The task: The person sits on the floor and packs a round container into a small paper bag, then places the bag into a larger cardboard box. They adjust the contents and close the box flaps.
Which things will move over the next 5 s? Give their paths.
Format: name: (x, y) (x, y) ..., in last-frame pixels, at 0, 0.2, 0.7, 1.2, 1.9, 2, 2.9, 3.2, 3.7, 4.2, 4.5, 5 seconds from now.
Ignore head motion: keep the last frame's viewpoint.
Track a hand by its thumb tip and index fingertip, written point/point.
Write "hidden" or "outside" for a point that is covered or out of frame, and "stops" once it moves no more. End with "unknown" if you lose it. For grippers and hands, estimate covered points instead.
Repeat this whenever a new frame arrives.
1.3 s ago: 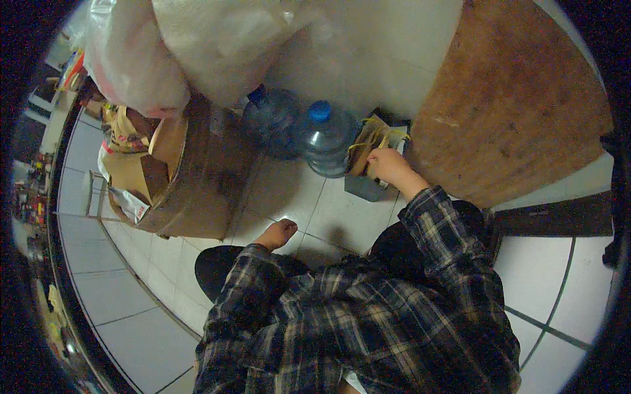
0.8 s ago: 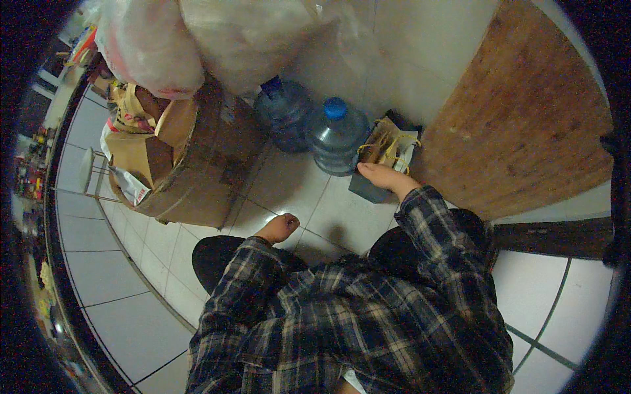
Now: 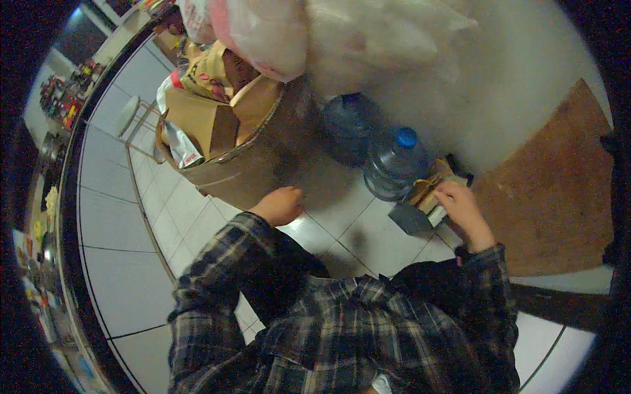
left hand: (301, 208)/(297, 201) (263, 231)/(261, 218) (257, 277)/(278, 264) (260, 252)/(268, 239) (125, 233)/(133, 225) (108, 241)/(113, 234) outside outside unknown
right hand: (436, 194)/(439, 191) (464, 242)/(464, 232) (464, 297)/(452, 290) (479, 277)/(471, 269) (445, 172)/(453, 178) (405, 143)/(419, 152) (218, 109)/(222, 110) (156, 138)/(160, 137) (57, 242)/(62, 239) (49, 257)/(51, 260) unknown

